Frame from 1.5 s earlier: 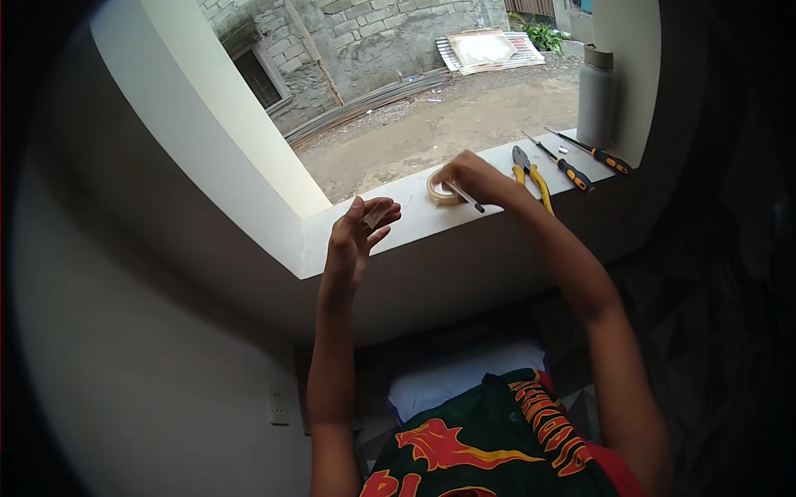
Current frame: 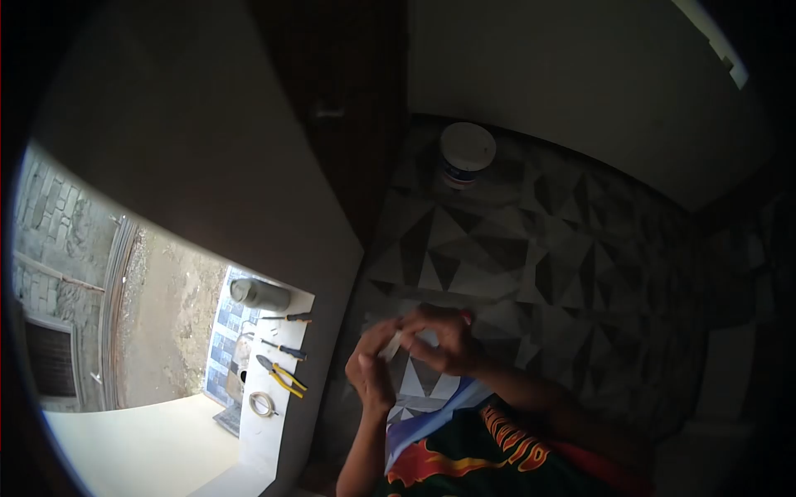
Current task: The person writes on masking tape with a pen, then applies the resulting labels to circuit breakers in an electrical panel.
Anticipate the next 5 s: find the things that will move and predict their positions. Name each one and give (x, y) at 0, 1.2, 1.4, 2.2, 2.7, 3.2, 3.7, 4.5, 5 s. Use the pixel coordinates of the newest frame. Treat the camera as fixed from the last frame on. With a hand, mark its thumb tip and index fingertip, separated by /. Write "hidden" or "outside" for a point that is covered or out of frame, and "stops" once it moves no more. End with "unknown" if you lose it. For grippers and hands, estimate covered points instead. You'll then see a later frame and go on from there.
handwritten masking tape label: (392, 345) (506, 10) (503, 2) outside outside outside outside outside outside
left hand: (359, 355)/(393, 327) (497, 7)/(496, 10) (494, 3)/(494, 3) outside outside outside outside outside outside
right hand: (406, 341)/(404, 336) (506, 4)/(507, 2) outside/(499, 0) (489, 1)/(490, 0) outside outside outside outside outside

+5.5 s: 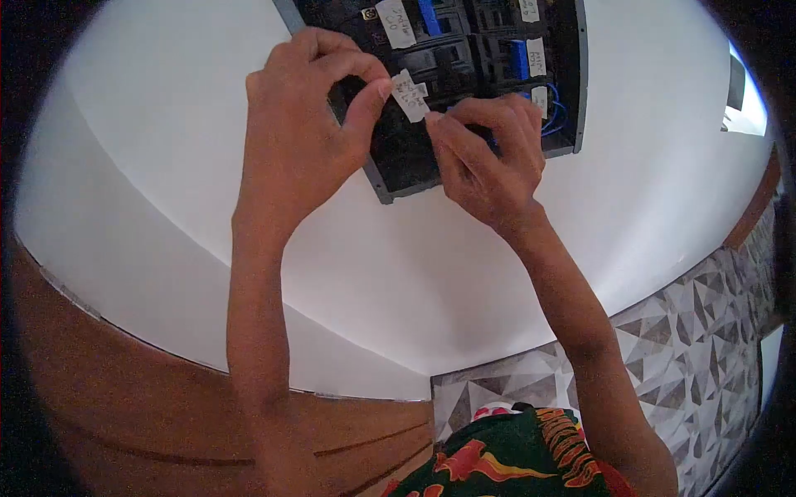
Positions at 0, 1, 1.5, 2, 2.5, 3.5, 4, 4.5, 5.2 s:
handwritten masking tape label: (409, 96) (411, 78) (416, 76) (416, 75) (414, 74) (417, 77) (418, 78) (412, 77) (406, 78)
left hand: (378, 86)/(369, 74) (386, 64)/(378, 56) (392, 57)/(379, 50) stops
right hand: (443, 136)/(429, 120) (435, 119)/(429, 100) (438, 114)/(436, 98) (437, 112)/(438, 99) (437, 112)/(436, 98) (442, 125)/(438, 105) (452, 131)/(436, 100) (434, 147)/(423, 111) (442, 159)/(425, 109)

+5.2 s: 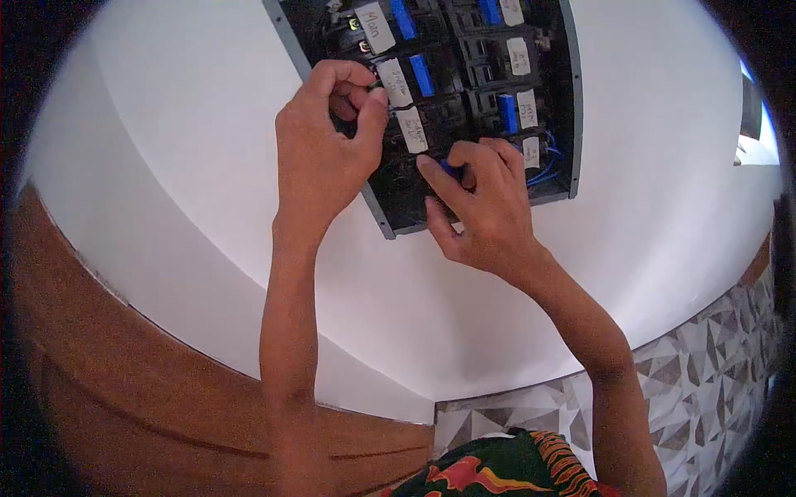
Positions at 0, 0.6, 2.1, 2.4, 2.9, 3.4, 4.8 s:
left hand: (398, 105)/(368, 84) (361, 142)/(385, 119) (352, 131)/(343, 51) (369, 362)/(365, 342) outside outside unknown
right hand: (437, 203)/(421, 161) (444, 178)/(426, 125) (460, 300)/(463, 307) (447, 418)/(445, 412) outside outside outside

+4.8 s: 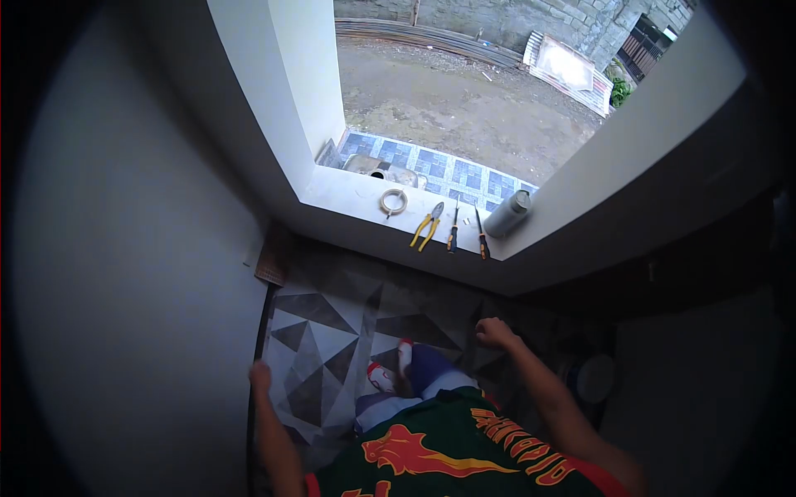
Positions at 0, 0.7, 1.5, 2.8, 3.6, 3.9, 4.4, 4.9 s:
beige masking tape roll: (393, 203) (393, 203) (379, 202) (359, 210) stops
clear ballpoint pen: (393, 204) (394, 199) (382, 203) (337, 181) (338, 185) stops
left hand: (263, 360)/(264, 365) (380, 208)/(384, 195) (367, 204)/(369, 202) (355, 212)/(358, 199) stops
right hand: (479, 335)/(477, 330) (396, 207)/(393, 202) (381, 211)/(379, 204) (348, 197)/(353, 196) (348, 202)/(350, 200) stops

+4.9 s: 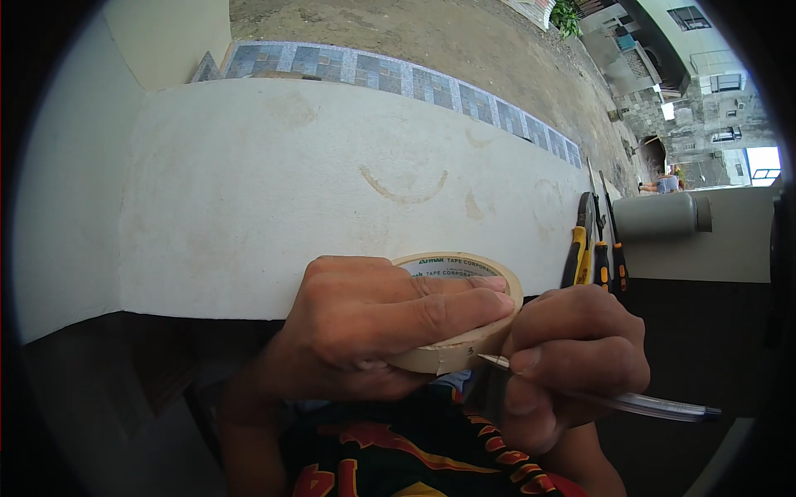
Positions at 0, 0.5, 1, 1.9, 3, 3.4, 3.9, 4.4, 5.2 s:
clear ballpoint pen: (602, 398) (600, 396) (602, 399) (613, 381) (610, 377) (611, 377) (610, 375) (609, 377) (608, 408)
left hand: (471, 348)/(483, 305) (472, 348)/(481, 305) (453, 360)/(515, 287) (474, 350)/(481, 306) (481, 348)/(486, 310) (463, 357)/(503, 300) (464, 357)/(495, 308) (462, 362)/(493, 311) (470, 342)/(481, 313)
right hand: (486, 415)/(524, 364) (495, 404)/(533, 362) (498, 409)/(535, 364) (519, 397)/(550, 355) (519, 391)/(550, 353) (519, 384)/(548, 352) (516, 392)/(546, 360) (520, 388)/(549, 356) (522, 446)/(557, 398)

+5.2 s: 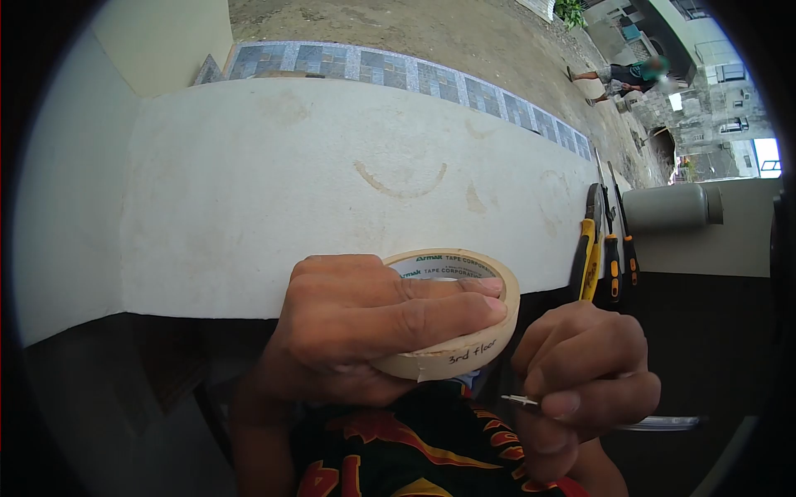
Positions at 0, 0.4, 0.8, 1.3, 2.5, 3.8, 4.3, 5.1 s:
clear ballpoint pen: (609, 421) (569, 447) (558, 441) (571, 438) (562, 443) (576, 436) (583, 426) (580, 428)
right hand: (512, 460)/(553, 408) (458, 419)/(499, 402) (445, 423)/(497, 395) (483, 416)/(511, 394) (465, 411)/(504, 386) (482, 421)/(518, 388) (474, 425)/(513, 391) (483, 418)/(515, 389)

